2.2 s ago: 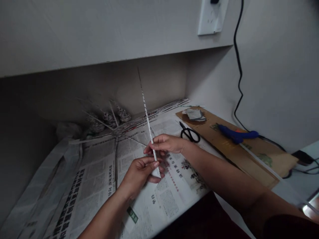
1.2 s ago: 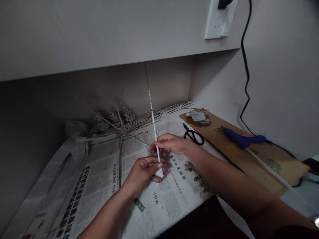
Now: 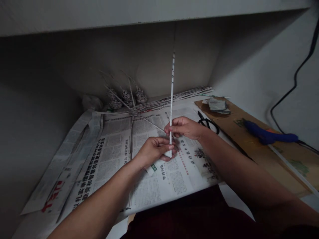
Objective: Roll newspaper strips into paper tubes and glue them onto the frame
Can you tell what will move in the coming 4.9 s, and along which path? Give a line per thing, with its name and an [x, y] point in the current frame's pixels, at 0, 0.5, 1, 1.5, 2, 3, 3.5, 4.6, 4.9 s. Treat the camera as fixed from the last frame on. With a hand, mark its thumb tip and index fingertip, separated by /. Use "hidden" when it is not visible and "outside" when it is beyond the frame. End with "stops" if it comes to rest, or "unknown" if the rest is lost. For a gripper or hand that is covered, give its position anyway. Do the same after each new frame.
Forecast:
rolled newspaper tube: [172, 100] [175, 103] [170, 99] [171, 101] [169, 99] [171, 97] [173, 97] [184, 93] [193, 90]
left hand: [175, 146]/[177, 145] [175, 146]/[177, 144] [176, 147]/[177, 145] [176, 147]/[177, 145] [175, 146]/[176, 143] [174, 148]/[175, 144] [174, 148]/[175, 144] [174, 150]/[175, 142] [168, 147]/[171, 138]
right hand: [168, 129]/[165, 131] [168, 130]/[166, 132] [168, 134]/[165, 135] [168, 131]/[168, 132] [210, 103]/[214, 100] [168, 126]/[165, 129] [168, 129]/[167, 130] [170, 126]/[171, 127] [170, 125]/[171, 126]

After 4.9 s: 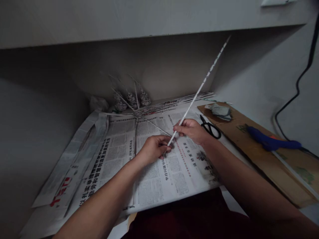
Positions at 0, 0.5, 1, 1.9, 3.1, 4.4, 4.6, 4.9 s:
rolled newspaper tube: [196, 95] [217, 106] [216, 115] [197, 157] [201, 176] [208, 178] [205, 187] [207, 176]
left hand: [172, 149]/[174, 141] [156, 138]/[156, 127] [140, 126]/[140, 116] [123, 113]/[123, 114] [121, 113]/[123, 114] [125, 116]/[127, 116] stops
right hand: [174, 128]/[175, 129] [171, 127]/[169, 127] [162, 127]/[159, 124] [194, 170]/[193, 153] [205, 190]/[204, 186] [219, 192]/[221, 199] [221, 196]/[221, 224] [214, 189]/[217, 198]

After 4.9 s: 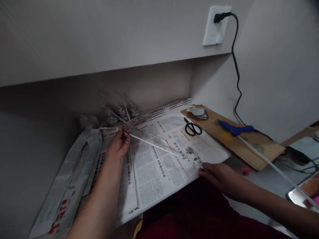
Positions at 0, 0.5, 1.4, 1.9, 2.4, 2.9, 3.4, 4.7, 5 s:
rolled newspaper tube: [194, 163] [192, 165] [194, 160] [194, 162] [193, 162] [192, 160] [189, 163] [178, 160] [175, 167]
left hand: [120, 129]/[122, 128] [123, 129]/[124, 129] [125, 130]/[126, 130] [124, 130]/[125, 129] [123, 130]/[124, 129] [123, 130]/[125, 129] [127, 129]/[129, 129] [133, 130]/[135, 131] [134, 130]/[136, 131]
right hand: [200, 172]/[205, 179] [201, 171]/[204, 180] [205, 168]/[208, 171] [204, 169]/[208, 171] [203, 167]/[208, 173] [190, 162]/[190, 158] [180, 164]/[180, 164] [165, 157]/[167, 158] [164, 156]/[167, 165]

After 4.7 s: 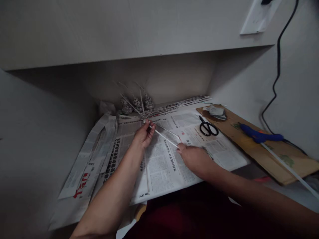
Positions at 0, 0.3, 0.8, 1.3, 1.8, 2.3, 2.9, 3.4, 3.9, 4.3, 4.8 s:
rolled newspaper tube: [192, 157] [188, 163] [188, 161] [186, 158] [185, 156] [184, 159] [184, 156] [186, 158] [187, 155] [186, 155] [187, 158]
left hand: [148, 121]/[150, 122] [150, 121]/[152, 122] [152, 121]/[154, 122] [153, 121]/[155, 123] [156, 123]/[158, 124] [157, 123]/[160, 125] [156, 123]/[158, 124] [158, 124]/[161, 125] [161, 125]/[163, 125] [162, 126]/[163, 125] [162, 126]/[165, 127]
right hand: [178, 151]/[179, 153] [178, 150]/[180, 159] [174, 145]/[176, 155] [168, 141]/[171, 149] [166, 140]/[168, 146] [168, 141]/[169, 148] [168, 142]/[170, 147] [170, 138]/[170, 147] [170, 143]/[172, 151] [172, 143]/[173, 149] [170, 136]/[171, 144]

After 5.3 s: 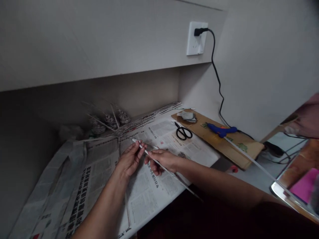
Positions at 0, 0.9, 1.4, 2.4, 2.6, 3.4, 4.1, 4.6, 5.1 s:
rolled newspaper tube: [167, 170] [171, 174] [176, 177] [176, 181] [177, 180] [178, 180] stops
blue hot glue gun: [221, 131] [221, 131] [221, 129] [179, 147] [174, 150] [169, 154] [168, 155] [164, 156] [178, 147]
left hand: [137, 144]/[139, 142] [140, 145]/[141, 141] [140, 146]/[140, 144] [151, 149]/[148, 143] stops
right hand: [147, 153]/[147, 163] [199, 134]/[198, 136] [233, 133]/[223, 124] [181, 156]/[177, 160] [175, 161]/[176, 164] [173, 159]/[169, 152] [172, 160]/[169, 152] [170, 161]/[167, 157] [182, 153]/[179, 144]

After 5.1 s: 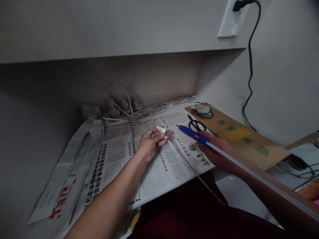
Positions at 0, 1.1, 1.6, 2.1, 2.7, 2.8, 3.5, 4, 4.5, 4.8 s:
rolled newspaper tube: [189, 165] [197, 173] [193, 169] [191, 164] [189, 161] [189, 163] [191, 163] [188, 162] [183, 162] [181, 162]
blue hot glue gun: [195, 136] [284, 150] [245, 128] [241, 125] stops
left hand: [166, 134]/[162, 130] [163, 137]/[162, 134] [163, 137]/[163, 134] [162, 134]/[161, 133] [159, 132]/[159, 131] [159, 132]/[159, 131] [160, 133]/[159, 131] [159, 132]/[158, 131] [157, 129]/[161, 129] [154, 126]/[159, 127]
right hand: [198, 143]/[195, 135] [293, 158]/[279, 145] [258, 135]/[243, 124] [210, 129]/[207, 129] [166, 139]/[166, 146] [167, 139]/[167, 146] [168, 141]/[167, 150] [167, 145]/[168, 150] [167, 140]/[166, 151] [167, 141]/[167, 151]

